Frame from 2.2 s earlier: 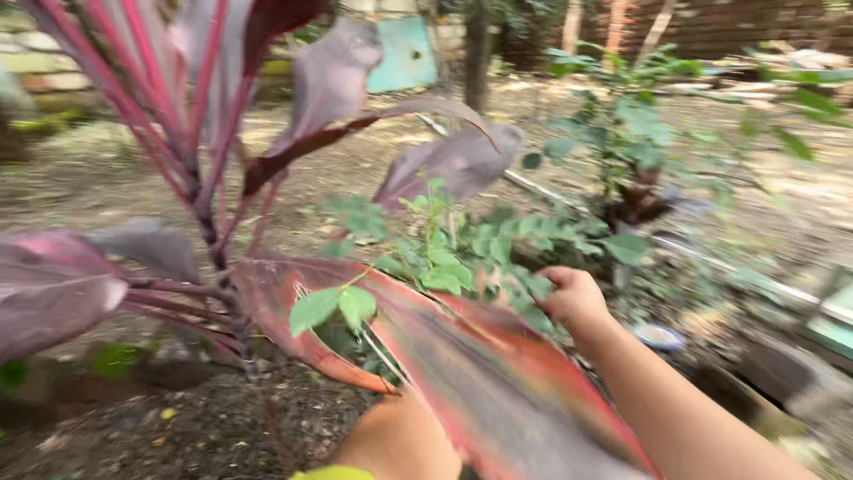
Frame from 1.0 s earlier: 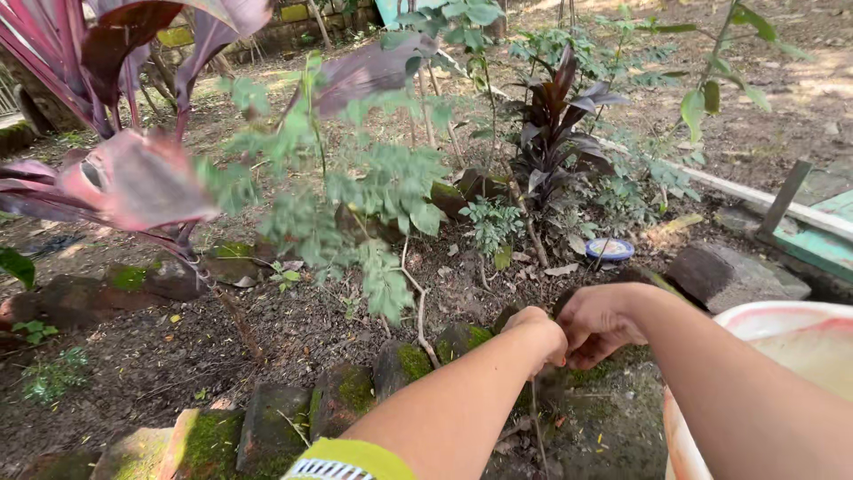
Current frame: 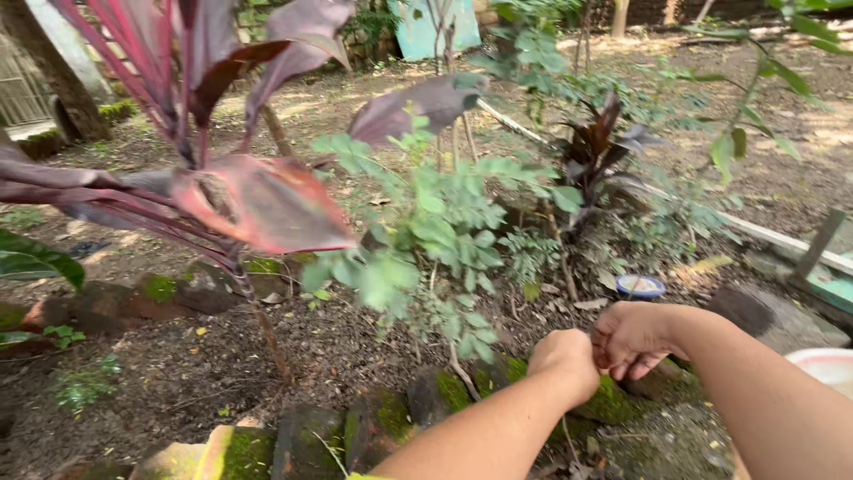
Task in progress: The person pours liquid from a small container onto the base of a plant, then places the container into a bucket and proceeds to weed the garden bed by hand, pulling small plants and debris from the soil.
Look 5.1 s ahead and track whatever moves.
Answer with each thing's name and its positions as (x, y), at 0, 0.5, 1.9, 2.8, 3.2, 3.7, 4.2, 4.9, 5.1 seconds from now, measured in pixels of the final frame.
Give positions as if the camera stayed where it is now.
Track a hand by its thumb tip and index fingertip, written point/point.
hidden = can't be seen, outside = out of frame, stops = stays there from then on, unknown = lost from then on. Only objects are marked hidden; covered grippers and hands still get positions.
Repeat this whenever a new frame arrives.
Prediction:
forked dry stick: (458, 367) (458, 367) hidden (443, 317) (433, 293) hidden hidden (481, 294) (435, 299)
left hand: (588, 375)/(583, 366) (526, 344)/(519, 331) (414, 330)/(411, 324) (409, 329)/(404, 323) (402, 329)/(398, 323) (400, 328)/(396, 323) stops
right hand: (611, 367)/(600, 361) (573, 314)/(562, 311) (457, 329)/(451, 319) (456, 324)/(448, 318) (471, 304)/(465, 295) (501, 281)/(503, 292) (479, 313)/(477, 318) (508, 310)/(506, 311) (471, 314)/(467, 313)

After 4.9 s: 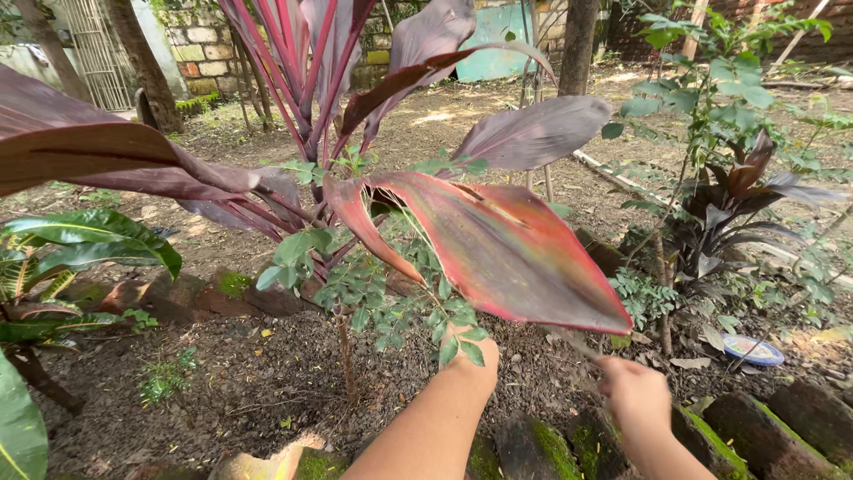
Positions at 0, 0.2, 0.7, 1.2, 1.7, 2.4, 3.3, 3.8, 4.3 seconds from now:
forked dry stick: (578, 344) (524, 341) (514, 359) (534, 339) (564, 346) hidden (573, 338) (583, 352) (769, 355)
left hand: (475, 367)/(471, 357) (477, 369)/(471, 359) (487, 370)/(480, 361) (488, 369)/(478, 363) (487, 369)/(475, 363) (487, 369)/(473, 366) (490, 366)/(471, 365) (544, 354)/(523, 358) (744, 401)/(716, 417)
right hand: (605, 365)/(599, 365) (558, 362)/(551, 359) (537, 362)/(532, 360) (560, 363)/(555, 361) (578, 361)/(575, 356) (575, 355)/(573, 352) (624, 369)/(623, 365) (621, 347)/(620, 350) outside

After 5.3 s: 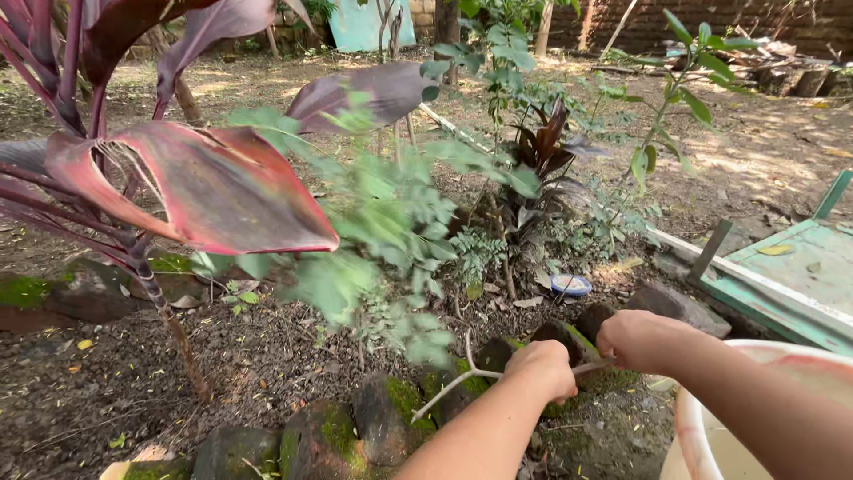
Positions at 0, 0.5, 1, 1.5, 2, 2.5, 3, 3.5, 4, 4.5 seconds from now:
forked dry stick: (482, 373) (596, 422) hidden hidden hidden hidden hidden hidden hidden hidden
left hand: (568, 399)/(554, 387) (584, 422)/(568, 403) (530, 348)/(518, 341) (401, 343)/(393, 351) (301, 325)/(309, 319) (292, 366)/(299, 355) (312, 354)/(315, 347) (346, 327)/(349, 328) (323, 321)/(329, 320) (295, 321)/(297, 320)
right hand: (624, 369)/(613, 361) (635, 381)/(609, 365) (537, 336)/(532, 328) (406, 343)/(415, 342) (348, 326)/(344, 311) (332, 318)/(334, 300) (339, 329)/(338, 311) (344, 336)/(344, 330) (340, 307)/(338, 308) (302, 311)/(301, 306)

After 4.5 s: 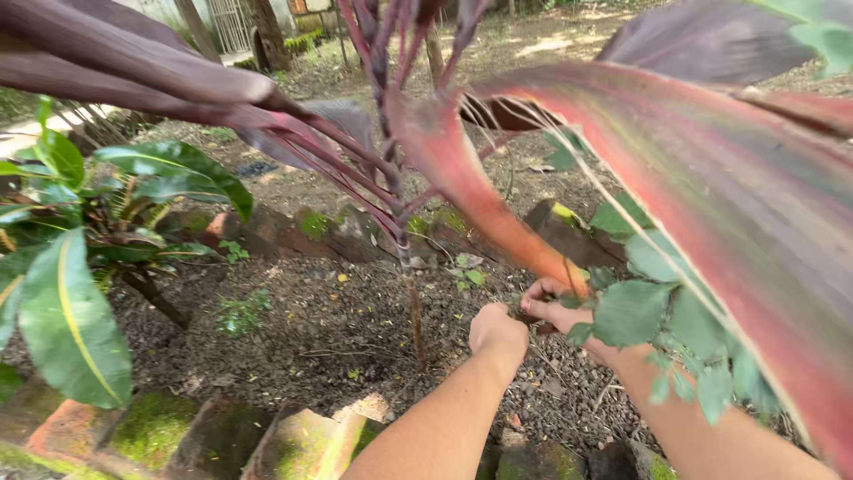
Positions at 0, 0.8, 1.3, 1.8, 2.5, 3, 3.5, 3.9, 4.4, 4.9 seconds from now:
left hand: (519, 322)/(518, 320) (517, 303)/(524, 307) (655, 406)/(652, 403) outside outside outside (591, 385)/(590, 372) (483, 309)/(492, 296) (502, 299)/(509, 289) (531, 302)/(538, 290)
right hand: (528, 313)/(526, 305) (546, 308)/(551, 312) (686, 430)/(691, 431) outside outside outside (624, 385)/(624, 365) (579, 332)/(589, 306) (569, 299)/(583, 271) (576, 294)/(585, 269)

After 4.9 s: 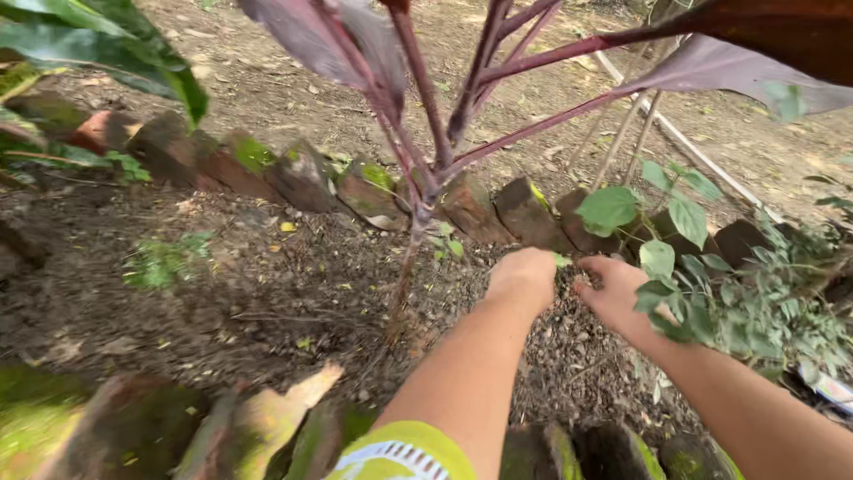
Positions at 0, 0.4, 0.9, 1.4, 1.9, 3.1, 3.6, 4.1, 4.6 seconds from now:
small broad-leaved green weed: (560, 261) (565, 265) (539, 261) (548, 271) (549, 295) (606, 315) (841, 466) outside hidden
left hand: (535, 290)/(540, 277) (549, 289)/(554, 269) (546, 296)/(549, 279) (541, 294)/(549, 284) (539, 293)/(544, 289) (606, 285)/(608, 288) (770, 413)/(771, 415) outside outside
right hand: (575, 286)/(581, 262) (577, 290)/(573, 265) (559, 279)/(544, 257) (557, 283)/(553, 280) (557, 292)/(552, 284) (605, 318)/(614, 284) outside outside outside

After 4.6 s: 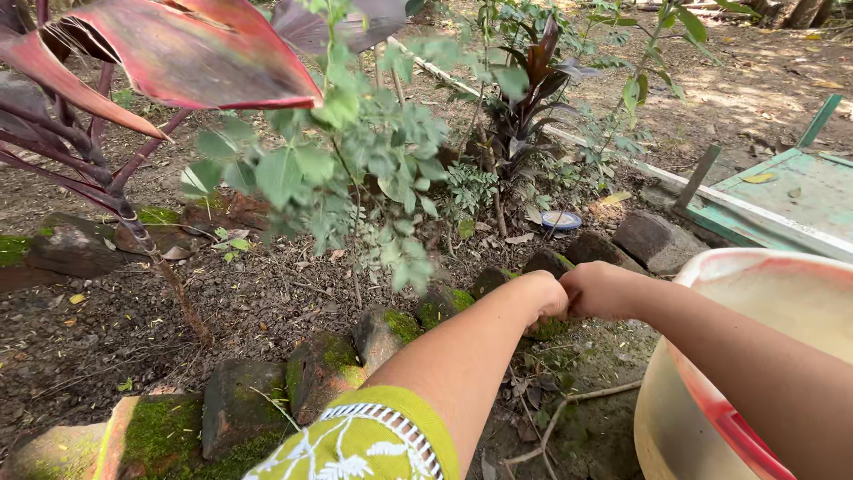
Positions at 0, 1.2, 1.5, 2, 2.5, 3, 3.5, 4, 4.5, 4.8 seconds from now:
small pale green seedling: (232, 245) (232, 245) (232, 245) (232, 245) (232, 245) (249, 243) (255, 256) (262, 265) (285, 258) (340, 260)
left hand: (561, 315)/(563, 312) (372, 284)/(375, 269) (322, 289)/(328, 281) (292, 292)/(297, 285) (247, 277)/(240, 255) (239, 255)/(218, 231) (224, 249)/(249, 260) (224, 259)/(242, 269) (268, 271)/(274, 265) (297, 262)/(303, 259)
right hand: (570, 318)/(563, 304) (399, 272)/(393, 262) (347, 292)/(344, 285) (303, 284)/(300, 268) (297, 274)/(295, 257) (261, 250)/(244, 218) (262, 261)/(250, 252) (270, 269)/(278, 268) (282, 255)/(286, 251) (332, 253)/(336, 256)

